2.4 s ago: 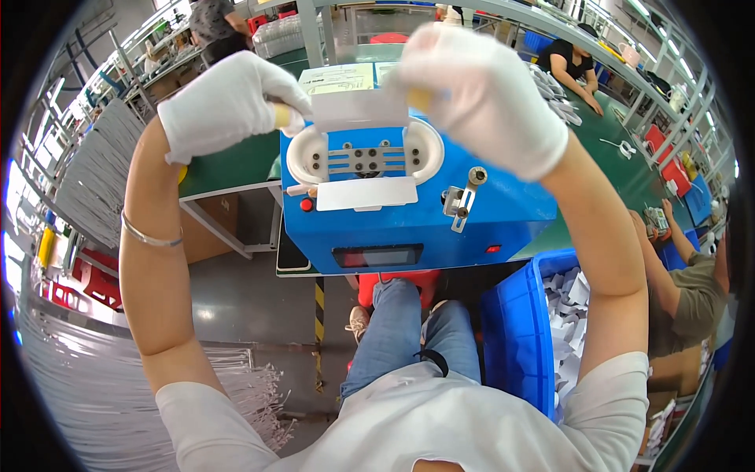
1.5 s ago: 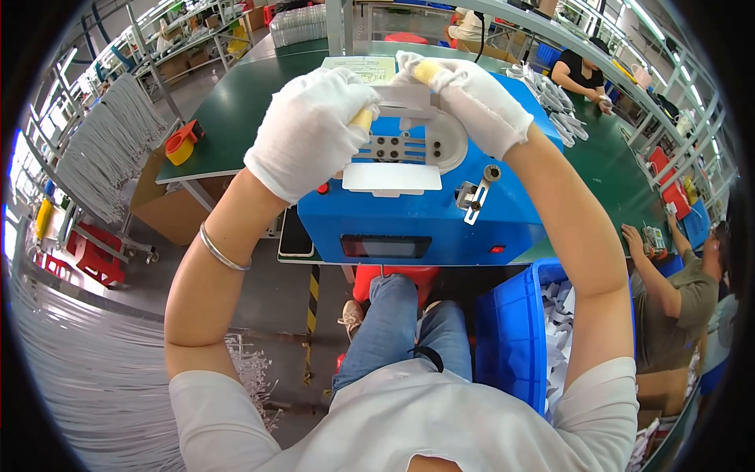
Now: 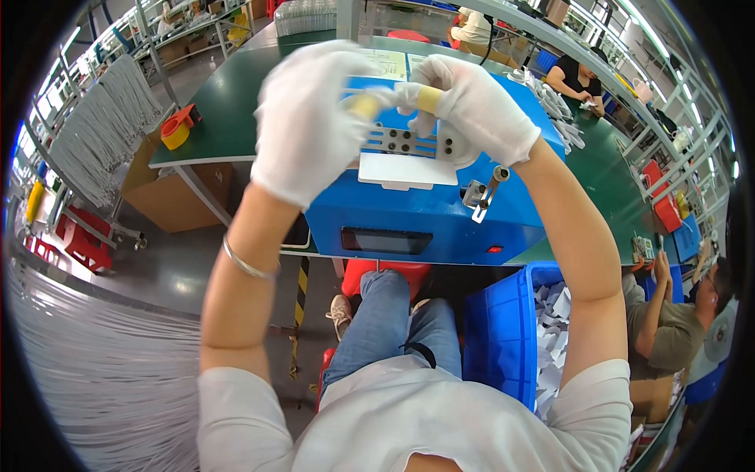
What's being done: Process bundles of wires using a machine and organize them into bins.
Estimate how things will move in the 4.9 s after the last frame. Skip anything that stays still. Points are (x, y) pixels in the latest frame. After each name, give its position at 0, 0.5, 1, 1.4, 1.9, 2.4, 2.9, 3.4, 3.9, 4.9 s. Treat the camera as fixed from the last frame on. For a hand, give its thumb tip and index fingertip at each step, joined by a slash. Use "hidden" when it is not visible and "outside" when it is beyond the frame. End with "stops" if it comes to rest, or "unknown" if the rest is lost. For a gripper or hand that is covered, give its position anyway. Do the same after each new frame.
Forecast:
coiled white cable in cardboard sleeve: (407, 137) (401, 135) (461, 82) (591, 208) (595, 230) (595, 230) (595, 230) (595, 230) (595, 230) hidden
white cardboard sleeve: hidden hidden hidden hidden hidden (580, 275) (487, 208) (425, 136) (405, 127) (404, 131)
left hand: (365, 89)/(371, 64) (318, 182)/(330, 170) (501, 300)/(442, 121) (354, 269)/(337, 221) (381, 259)/(363, 221) (463, 267)/(461, 264) (427, 176)/(435, 152) (366, 107)/(367, 90) (317, 127)/(323, 140) (61, 285)/(61, 294)
right hand: (404, 93)/(411, 102) (425, 121)/(413, 101) (513, 78)/(500, 72) (602, 217)/(593, 220) (535, 313)/(536, 311) (609, 282)/(608, 275) (597, 182)/(577, 142) (511, 127)/(501, 106) (476, 125)/(464, 104) (506, 183)/(488, 124)

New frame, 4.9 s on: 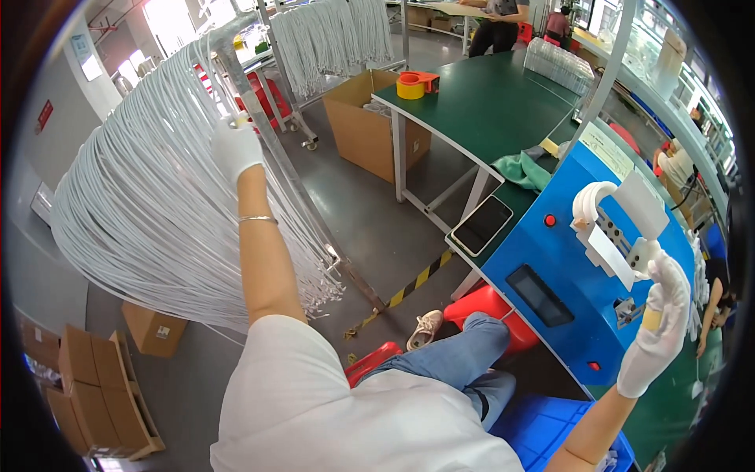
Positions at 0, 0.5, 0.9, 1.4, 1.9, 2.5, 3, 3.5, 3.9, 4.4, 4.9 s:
white cable: hidden hidden (577, 314) (642, 369) (597, 319) (642, 332) (676, 313) (676, 317) (675, 330) (654, 320) (638, 293)
left hand: (245, 114)/(237, 120) (241, 187)/(264, 162) (534, 419)/(546, 395) (499, 256)/(504, 289) (550, 212)/(552, 221) (573, 198)/(568, 201) (484, 333)/(518, 265) (313, 350)/(312, 343) (399, 359)/(383, 362) (466, 363)/(446, 370) (490, 403)/(473, 410)
right hand: (650, 311)/(666, 262) (638, 317)/(640, 280) (605, 334)/(584, 323) (651, 431)/(658, 422) (621, 400)/(619, 406) (652, 385)/(649, 387) (694, 333)/(691, 334) (692, 333)/(686, 336) (687, 349)/(680, 357) (666, 367)/(659, 374) (653, 362)/(643, 376)

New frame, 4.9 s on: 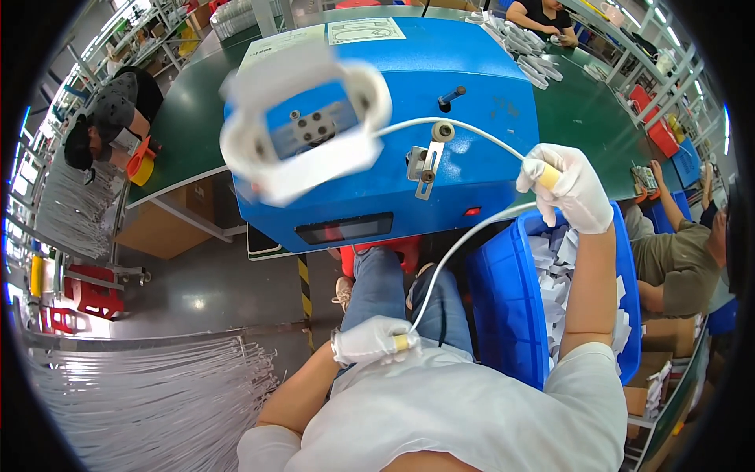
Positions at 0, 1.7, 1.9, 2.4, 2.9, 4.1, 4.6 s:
white cardboard sleeve: (307, 123) (307, 123) (307, 123) (315, 129) (325, 123) (339, 118) (325, 116)
white cable: (436, 120) (343, 100) (309, 122) (310, 124) (317, 125) (313, 122) (311, 115)
left hand: (418, 338)/(415, 352) (313, 47)/(352, 33) (267, 47)/(294, 41) (259, 95)/(261, 77) (265, 86)/(269, 58) (232, 115)/(227, 93) (294, 176)/(320, 165)
right hand: (526, 162)/(531, 182) (347, 7)/(345, 7) outside (357, 86)/(345, 73) (306, 61)/(306, 61) (308, 67)/(323, 77) (325, 98)/(316, 83)

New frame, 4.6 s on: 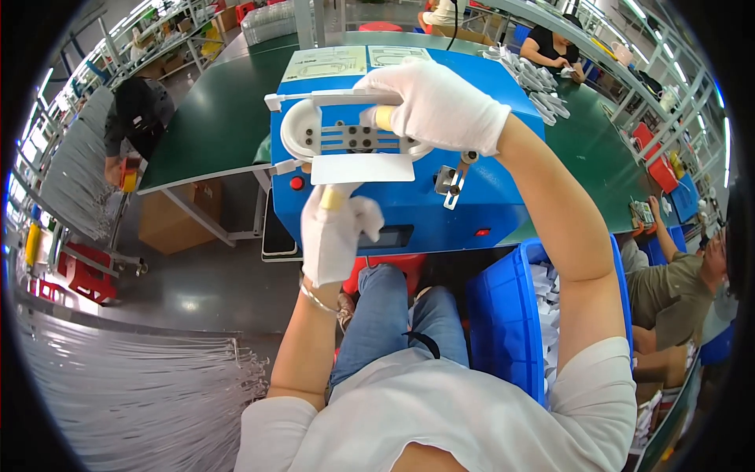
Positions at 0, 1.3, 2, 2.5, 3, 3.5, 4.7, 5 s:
white cardboard sleeve: (357, 135) (582, 199) stops
white cable: (357, 130) (582, 205) stops
white cardboard sleeve: hidden (547, 279) (474, 178) (369, 129) (355, 136) (358, 134) stops
white cable: hidden hidden hidden hidden hidden hidden (254, 284) (372, 235)
left hand: (336, 182)/(356, 177) (381, 283)/(372, 251) (432, 209)/(409, 198) (305, 102)/(291, 95) (288, 120)/(295, 112) (358, 192)/(369, 190) (349, 324)/(369, 325) (454, 322)/(436, 319)
right hand: (372, 117)/(364, 103) (554, 277)/(553, 275) (495, 231)/(466, 207) (445, 114)/(439, 88) (424, 105)/(413, 95) (384, 107)/(383, 74) (269, 311)/(249, 237) (375, 276)/(370, 267)

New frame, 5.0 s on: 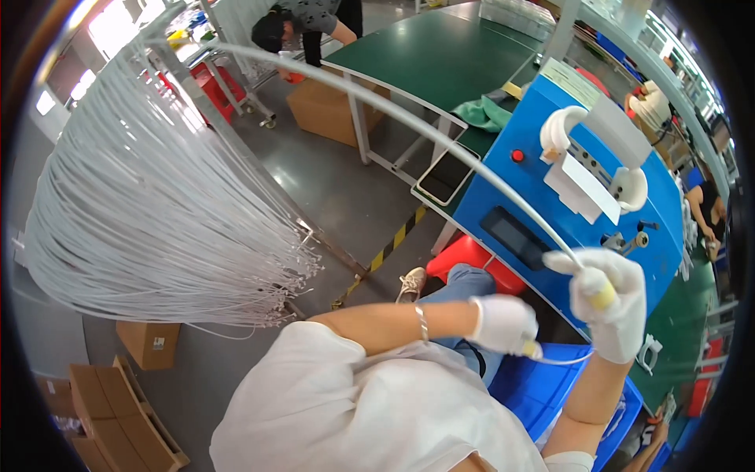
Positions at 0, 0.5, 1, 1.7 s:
white cable: (554, 240) (557, 325) (594, 277) (640, 287)
left hand: (531, 357)/(516, 344) (329, 163)/(341, 196) (540, 179)/(538, 190) (555, 141)/(548, 142)
right hand: (582, 265)/(559, 259) (629, 371)/(621, 352) (613, 339)/(612, 338) (650, 341)/(643, 342)

